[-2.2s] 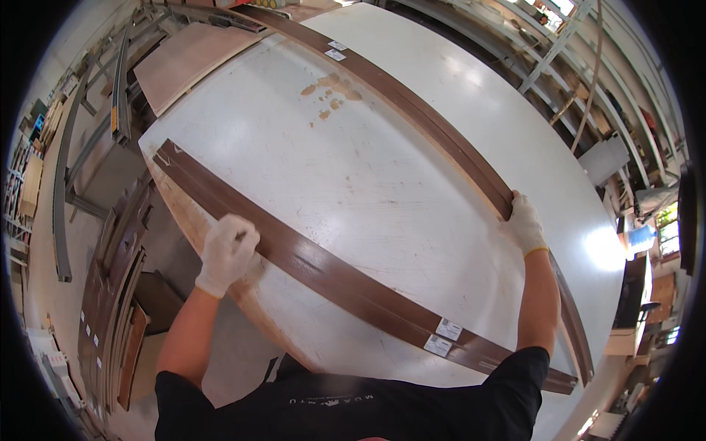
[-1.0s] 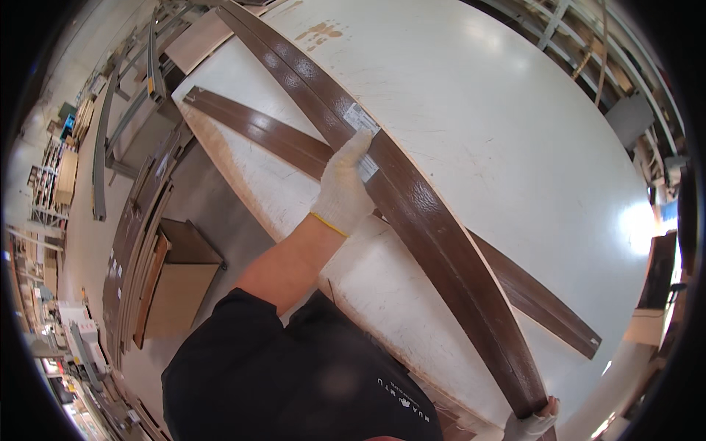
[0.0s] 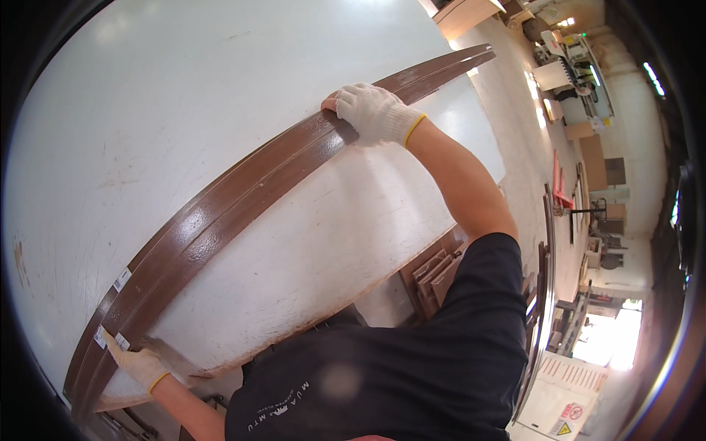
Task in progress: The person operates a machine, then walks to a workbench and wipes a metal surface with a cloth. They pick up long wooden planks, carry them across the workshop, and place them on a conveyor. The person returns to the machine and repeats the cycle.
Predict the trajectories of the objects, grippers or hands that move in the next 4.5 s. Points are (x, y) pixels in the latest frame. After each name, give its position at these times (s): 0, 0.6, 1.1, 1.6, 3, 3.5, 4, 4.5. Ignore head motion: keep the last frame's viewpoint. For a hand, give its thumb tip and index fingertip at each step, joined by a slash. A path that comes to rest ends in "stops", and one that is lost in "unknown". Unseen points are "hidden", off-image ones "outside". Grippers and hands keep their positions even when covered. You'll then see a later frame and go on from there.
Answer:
pair of long brown planks with white labels: (221, 215) (150, 272) (167, 267) (259, 317) (353, 412) outside outside outside
pair of long brown planks with white labels: (165, 235) (146, 249) (179, 257) (267, 313) (350, 404) (370, 440) outside outside
left hand: (130, 334)/(104, 324) (115, 321)/(137, 336) (180, 362)/(185, 351) (241, 334)/(231, 329) (354, 425)/(346, 421) outside outside outside
right hand: (354, 138)/(328, 107) (275, 203)/(227, 153) (245, 238)/(194, 211) (337, 271)/(289, 257) (368, 373)/(329, 402) outside/(348, 439) outside outside

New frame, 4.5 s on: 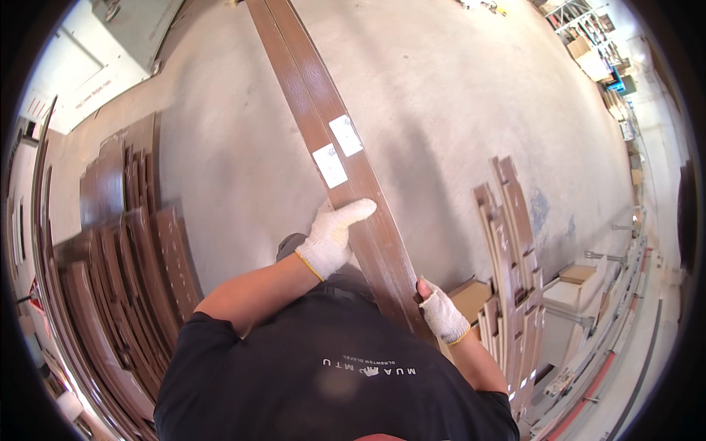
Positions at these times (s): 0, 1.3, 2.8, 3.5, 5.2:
pair of long brown planks with white labels: (370, 226) (539, 95) (602, 143) (611, 160) (627, 159)
pair of long brown planks with white labels: (366, 233) (535, 95) (602, 142) (610, 159) (627, 159)
left hand: (367, 206)/(369, 194) (544, 95)/(540, 98) (608, 142)/(601, 140) (631, 112)/(632, 110) (610, 146)/(609, 147)
right hand: (417, 281)/(407, 297) (530, 103)/(544, 120) (601, 145)/(595, 144) (612, 161)/(608, 160) (628, 165)/(626, 165)

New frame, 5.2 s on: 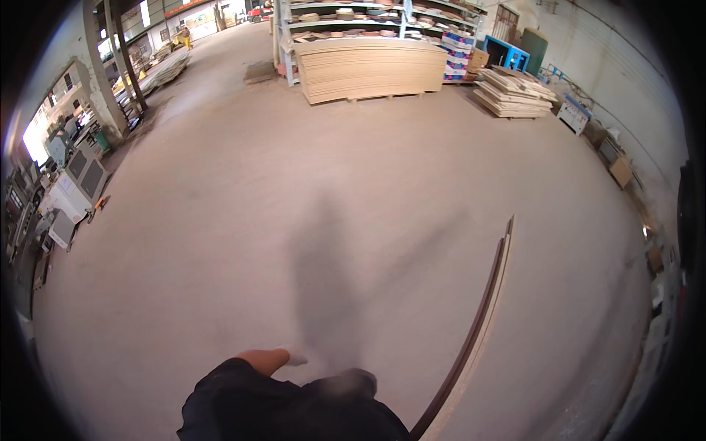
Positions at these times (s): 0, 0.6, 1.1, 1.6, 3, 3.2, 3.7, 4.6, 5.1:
pair of long brown planks with white labels: (463, 369) (553, 306) (583, 259) (604, 224) (622, 191) (624, 193) (629, 194) (654, 204) (659, 223)
pair of long brown planks with white labels: (456, 372) (551, 306) (581, 258) (602, 224) (621, 190) (623, 193) (629, 193) (653, 203) (658, 223)
left hand: (304, 359)/(305, 362) (482, 273)/(474, 276) (552, 244)/(550, 248) (603, 217)/(603, 224) (619, 186)/(622, 191) (622, 188)/(624, 193) (628, 188)/(630, 194) (652, 199)/(654, 204) (657, 219)/(659, 224)
right hand: (414, 430)/(416, 421) (547, 345)/(539, 345) (587, 279)/(581, 284) (607, 234)/(606, 237) (627, 199)/(628, 204) (628, 204)/(629, 208) (634, 205)/(635, 209) (656, 209)/(659, 211) (660, 228)/(662, 231)

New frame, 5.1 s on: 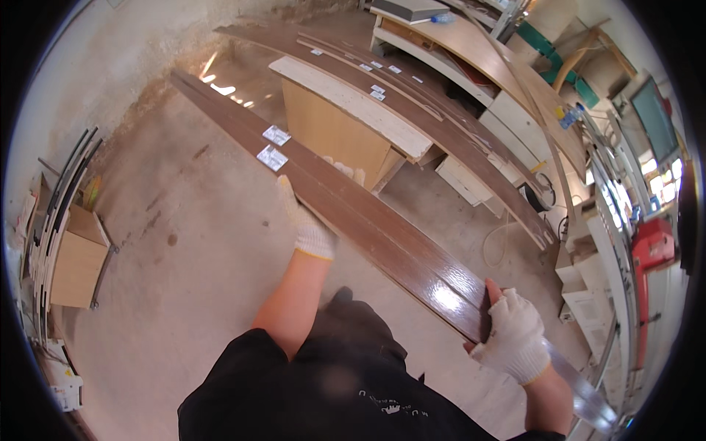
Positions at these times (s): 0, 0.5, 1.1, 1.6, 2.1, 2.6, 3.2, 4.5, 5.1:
pair of long brown planks with white labels: (353, 215) (358, 133) (353, 126) (353, 123) (379, 142) (386, 157) (450, 156) (571, 154) (578, 166)
pair of long brown planks with white labels: (349, 225) (356, 161) (352, 155) (348, 155) (365, 176) stops
left hand: (274, 177)/(323, 160) (323, 119)/(348, 114) (330, 113)/(340, 120) (341, 103)/(325, 120) (359, 128)/(374, 122) (343, 138)/(363, 129) (373, 99)/(395, 92) (528, 107)/(536, 96) (555, 140)/(563, 125)
right hand: (473, 347)/(493, 288) (436, 210)/(443, 172) (422, 185)/(431, 159) (412, 180)/(420, 154) (408, 174)/(414, 156) (396, 160)/(398, 153) (510, 236)/(515, 211) (594, 203)/(595, 190) (586, 180)/(588, 170)

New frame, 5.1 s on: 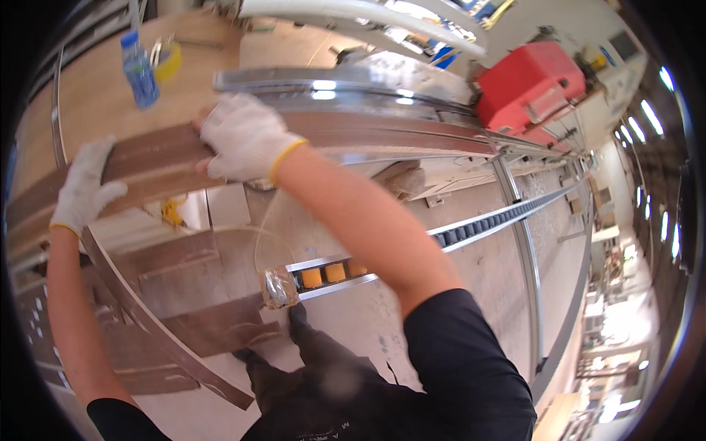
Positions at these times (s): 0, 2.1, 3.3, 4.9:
left hand: (113, 191)/(108, 138) outside unknown
right hand: (213, 171)/(214, 130) outside unknown

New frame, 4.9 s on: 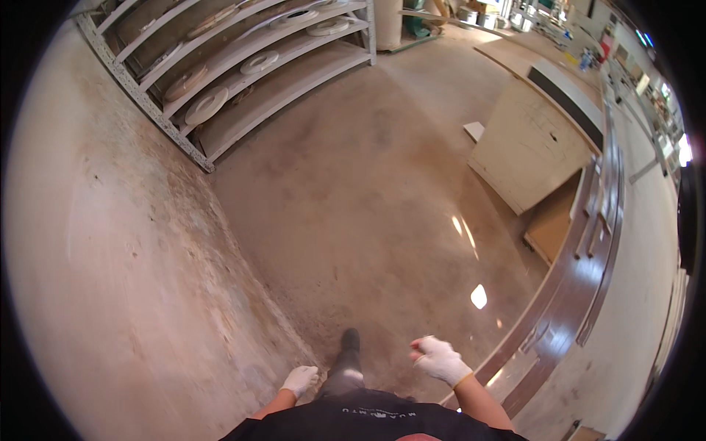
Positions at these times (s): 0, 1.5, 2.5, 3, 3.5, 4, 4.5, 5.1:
brown edge banding strip: hidden hidden hidden hidden (541, 15) (541, 15) (540, 16) (570, 38)
left hand: (316, 372)/(317, 377) (316, 66)/(315, 68) (404, 48)/(401, 53) (450, 34)/(444, 38) (469, 30)/(467, 33) (491, 25)/(487, 28) (513, 26)/(510, 29) (516, 22)/(515, 23)
right hand: (416, 355)/(417, 346) (342, 48)/(343, 53) (419, 71)/(420, 75) (473, 42)/(473, 45) (481, 25)/(482, 29) (496, 7)/(497, 8) (537, 10)/(538, 11) (565, 33)/(566, 34)

